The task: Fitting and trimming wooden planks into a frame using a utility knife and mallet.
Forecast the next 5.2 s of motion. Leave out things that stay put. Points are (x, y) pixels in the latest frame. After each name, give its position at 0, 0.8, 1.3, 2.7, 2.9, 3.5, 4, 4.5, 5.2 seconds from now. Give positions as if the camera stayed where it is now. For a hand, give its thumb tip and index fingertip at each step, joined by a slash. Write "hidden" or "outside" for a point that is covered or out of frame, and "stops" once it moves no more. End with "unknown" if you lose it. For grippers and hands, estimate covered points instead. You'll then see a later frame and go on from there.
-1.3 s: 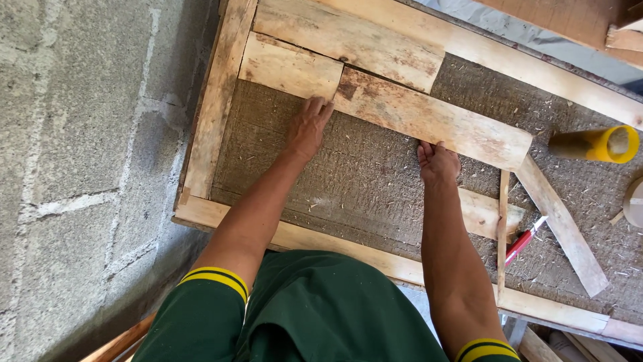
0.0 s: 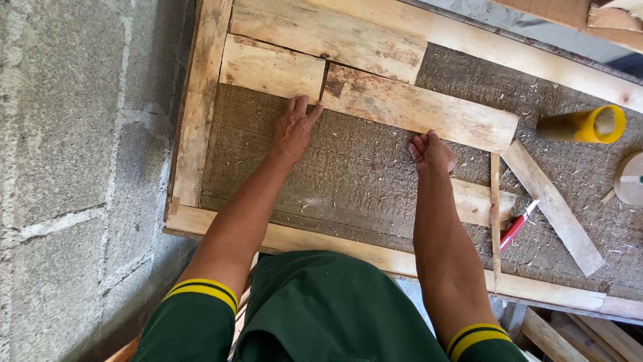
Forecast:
left hand: (292, 121)/(323, 101) (293, 123)/(318, 98) (297, 123)/(319, 96) (298, 128)/(324, 106) (294, 129)/(323, 104) (294, 127)/(322, 103) (289, 128)/(324, 103) (294, 125)/(325, 104) (305, 129)/(322, 87)
right hand: (433, 129)/(427, 133) (433, 131)/(428, 136) (438, 146)/(434, 151) (468, 146)/(510, 150) (467, 146)/(510, 150) (466, 147)/(510, 148) (466, 149)/(509, 150) (479, 154)/(522, 156) (514, 251)/(518, 248)

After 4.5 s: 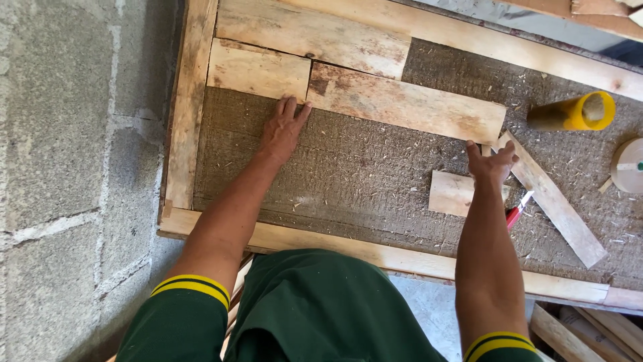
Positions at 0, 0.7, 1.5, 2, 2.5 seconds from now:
thin wooden strip: (486, 151) (486, 151) (518, 214) (416, 224) (340, 214)
left hand: (280, 125)/(309, 102) (290, 128)/(304, 85) (288, 141)/(299, 91) (298, 130)/(303, 107) (300, 127)/(303, 99)
right hand: (467, 146)/(510, 146) (508, 242)/(512, 240) (543, 275)/(536, 271) (485, 257)/(479, 249) (403, 146)/(409, 117)

